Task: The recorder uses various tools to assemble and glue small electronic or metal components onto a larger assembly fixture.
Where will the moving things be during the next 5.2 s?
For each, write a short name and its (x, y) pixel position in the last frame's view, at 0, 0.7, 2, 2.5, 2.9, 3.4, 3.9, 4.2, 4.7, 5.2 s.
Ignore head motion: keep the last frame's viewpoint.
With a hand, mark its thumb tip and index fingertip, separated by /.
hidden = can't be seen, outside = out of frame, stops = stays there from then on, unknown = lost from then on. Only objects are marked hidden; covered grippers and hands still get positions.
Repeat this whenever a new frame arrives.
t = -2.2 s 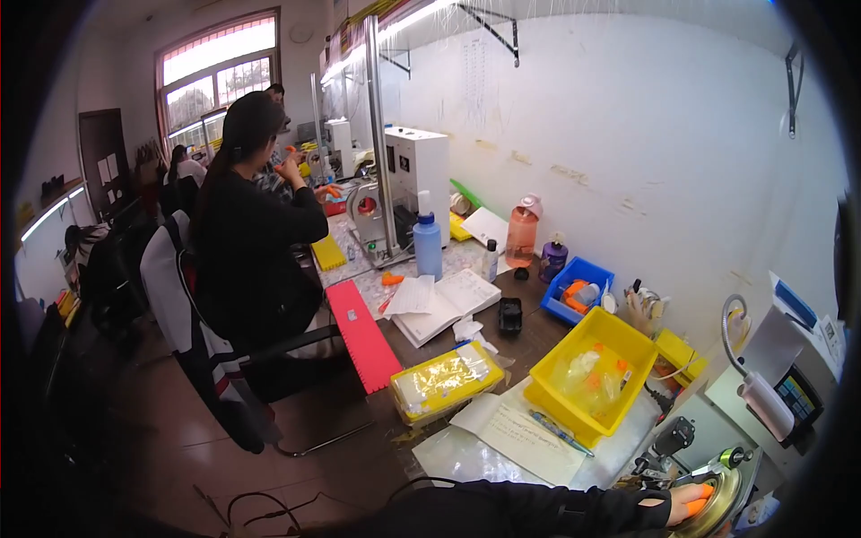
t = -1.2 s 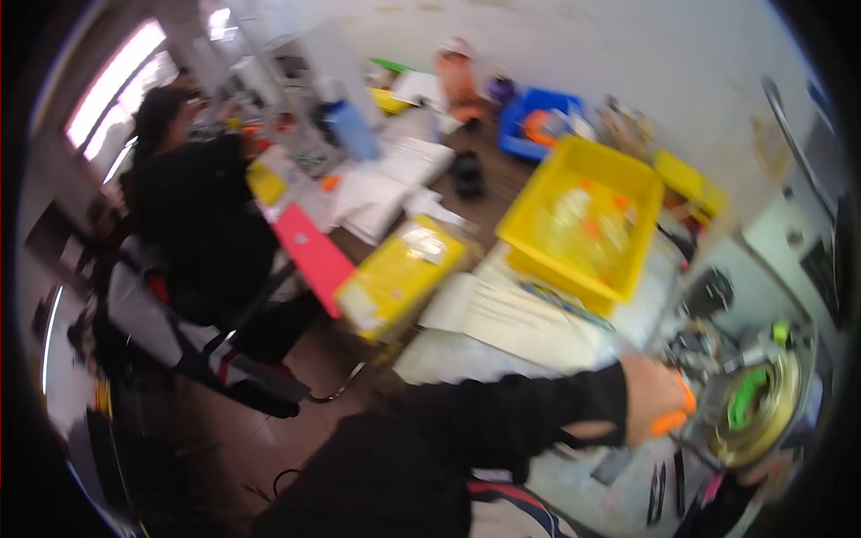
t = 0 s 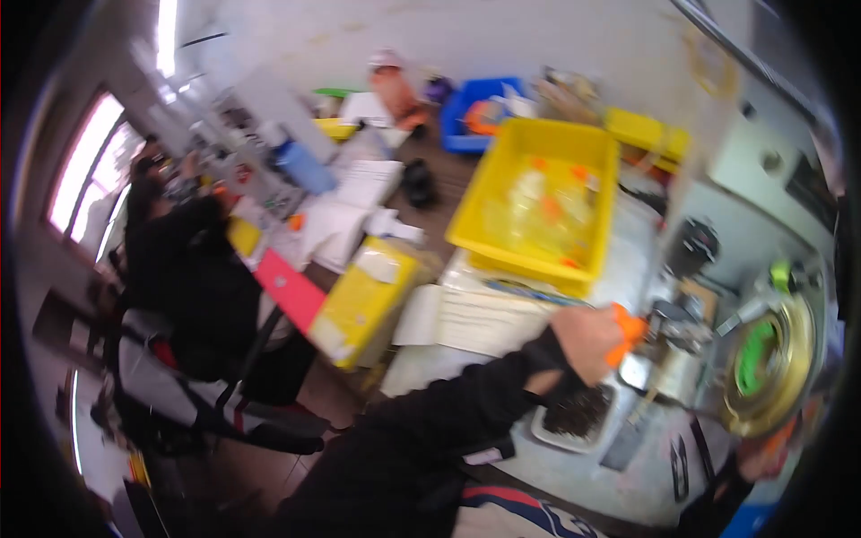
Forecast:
left hand: (623, 346)/(631, 330) (647, 353)/(642, 340) (642, 349)/(634, 335) (660, 349)/(653, 321) (654, 346)/(641, 326) (559, 338)/(550, 278) (183, 320)/(114, 293) (164, 310)/(104, 307) (149, 305)/(89, 315) (440, 290)/(414, 220)
right hand: (767, 437)/(784, 407) (730, 352)/(726, 320) (716, 339)/(736, 325) (722, 335)/(736, 318) (730, 348)/(740, 314) (722, 344)/(737, 308) (714, 347)/(730, 314) (713, 349)/(728, 314) (708, 349)/(720, 313) (666, 343)/(702, 295)

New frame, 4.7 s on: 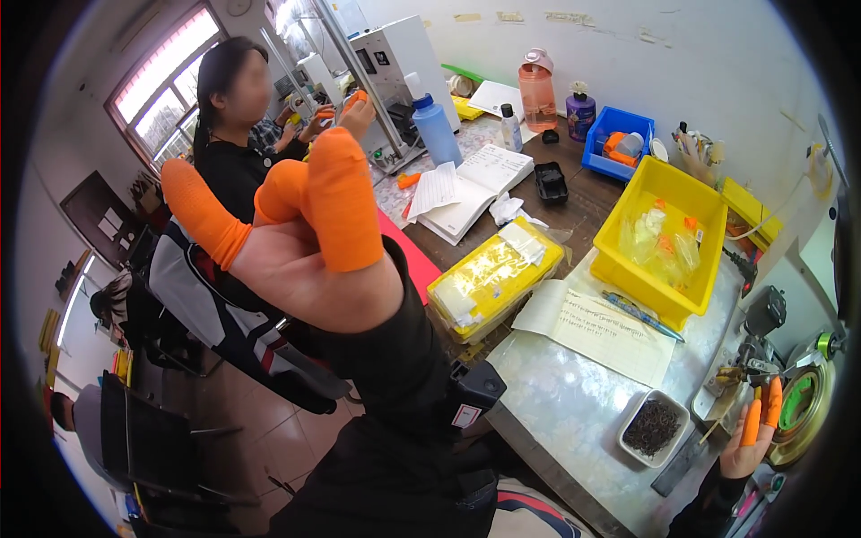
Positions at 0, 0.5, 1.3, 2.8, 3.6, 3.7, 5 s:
thin wooden stick: (714, 424) (714, 424) (714, 424) (714, 424) (714, 424) (714, 424) (752, 450)
left hand: (324, 175)/(191, 162) (639, 280)/(648, 210) (774, 325)/(790, 307) (765, 334)/(784, 333) (729, 453)/(740, 453) (669, 512)/(680, 513) (668, 475)/(681, 471)
right hand: (757, 411)/(773, 384) (742, 388)/(772, 358) (758, 381)/(767, 363) (773, 346)/(772, 337) (714, 455)/(737, 428) (700, 465)/(726, 434) (700, 524)/(716, 518)

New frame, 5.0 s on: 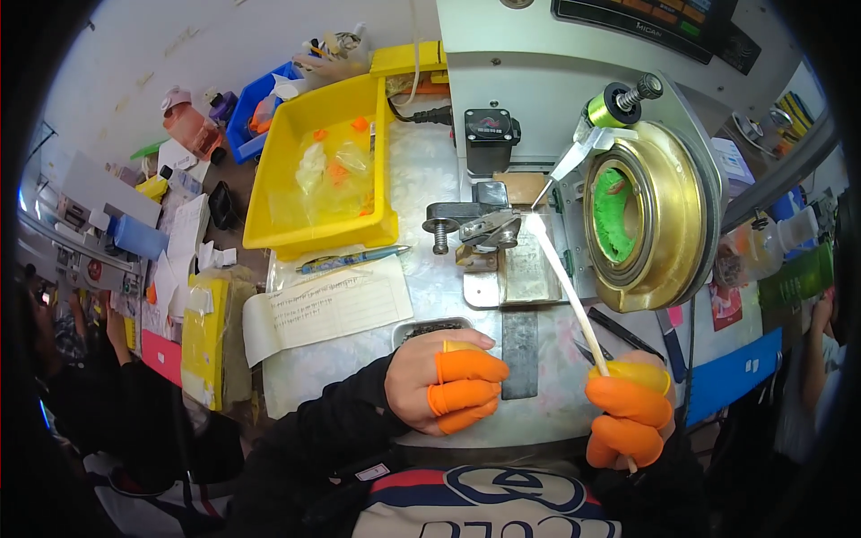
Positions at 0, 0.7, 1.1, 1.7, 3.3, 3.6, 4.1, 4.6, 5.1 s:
thin wooden stick: (580, 316) (544, 341) (531, 274) (529, 273) (563, 226) hidden hidden hidden hidden
left hand: (493, 396)/(495, 391) (520, 393)/(516, 391) (520, 382)/(516, 380) (526, 356)/(520, 355) (525, 361)/(526, 362) (522, 366)/(521, 365) (513, 360)/(510, 362) (520, 362)/(515, 361) (523, 379)/(519, 375)
right hand: (586, 428)/(593, 426) (556, 358)/(569, 325) (594, 367)/(599, 338) (609, 351)/(614, 326) (610, 342)/(615, 317) (609, 346)/(614, 324) stops

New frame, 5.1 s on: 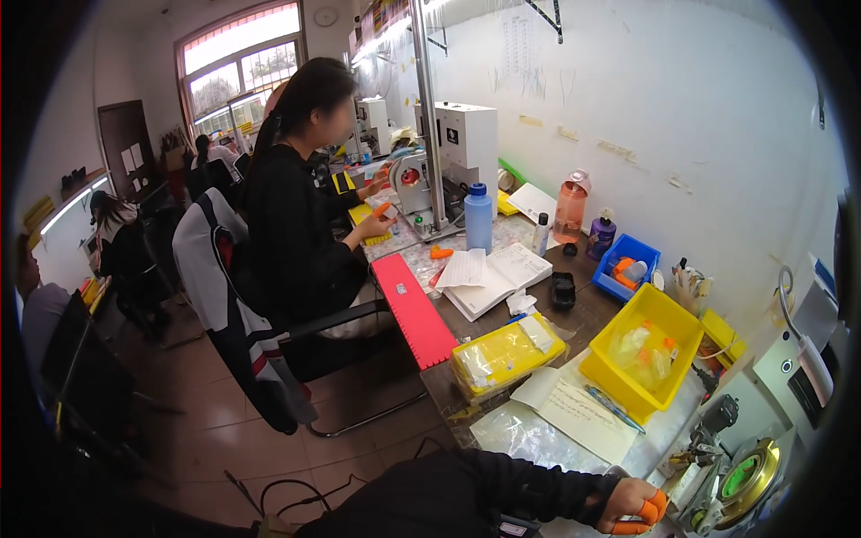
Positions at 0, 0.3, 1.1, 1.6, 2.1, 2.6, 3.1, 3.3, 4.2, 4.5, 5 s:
black thread snips: hidden hidden hidden hidden hidden hidden outside outside (706, 488) (724, 483) (728, 481)
left hand: (649, 528)/(648, 526) (650, 528)/(649, 525) (653, 517)/(649, 518) (659, 506)/(656, 504) (667, 516)/(665, 516) (693, 382)/(697, 390) (655, 406)/(661, 395) (643, 368)/(652, 346) (690, 447)/(705, 438) stops
right hand: outside outside outside outside outside outside outside outside (702, 487)/(698, 470) (725, 473)/(725, 454) (728, 469)/(721, 456)

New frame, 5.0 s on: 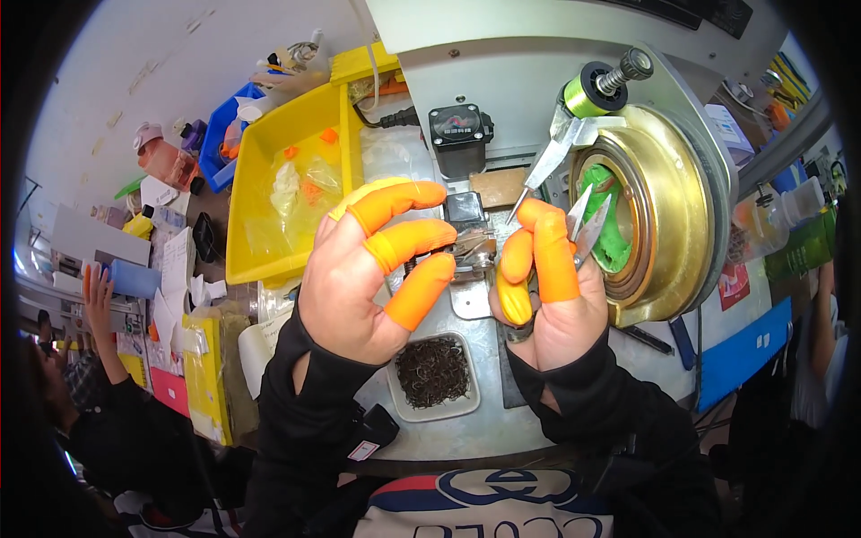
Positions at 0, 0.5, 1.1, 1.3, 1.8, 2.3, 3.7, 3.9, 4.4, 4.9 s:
black thread snips: (583, 237) (528, 320) (519, 295) (518, 291) (591, 396) (639, 360) (617, 365) (614, 366) (611, 373) (584, 406)
small thin metal pin: hidden (455, 258) (467, 214) (473, 190) hidden hidden hidden hidden hidden hidden
left hand: (432, 266)/(439, 233) (402, 314)/(394, 305) (391, 208)/(429, 190) (423, 251)/(433, 264) (238, 132)/(244, 112) (255, 159)/(250, 135) (149, 369)/(137, 349) (196, 373)/(190, 351) (81, 410)/(58, 385) (162, 377)/(145, 349)
right hand: (557, 224)/(517, 211) (571, 268)/(485, 297) (552, 244)/(476, 292) (550, 236)/(479, 290) (618, 393)/(557, 397) (656, 344)/(627, 340) (635, 370)/(647, 349) (634, 370)/(643, 352) (638, 375)/(639, 359) (577, 433)/(584, 420)

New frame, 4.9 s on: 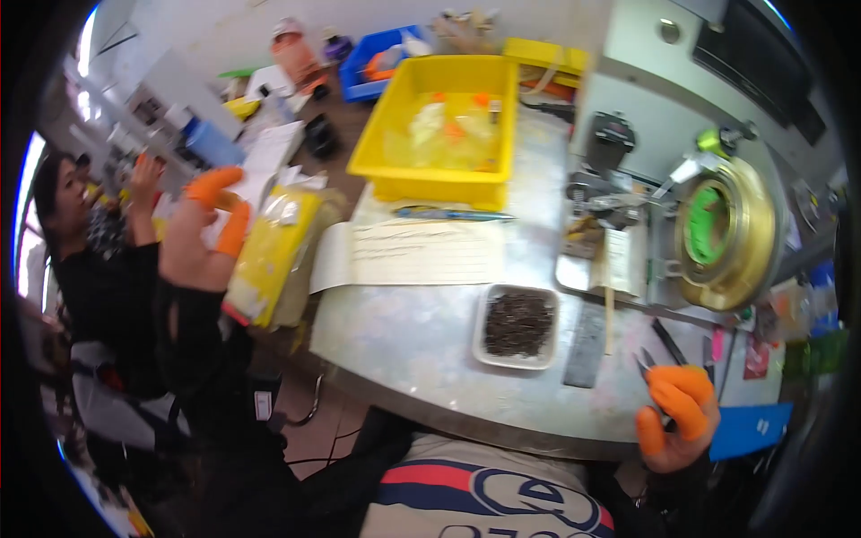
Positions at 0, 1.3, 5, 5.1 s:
black thread snips: (655, 383) hidden (675, 353) (675, 353)
left hand: (246, 213)/(245, 177) (661, 227)/(653, 215) (640, 305)/(651, 301) (636, 305)/(658, 303)
right hand: (636, 413)/(655, 392) (696, 228)/(672, 203) unknown

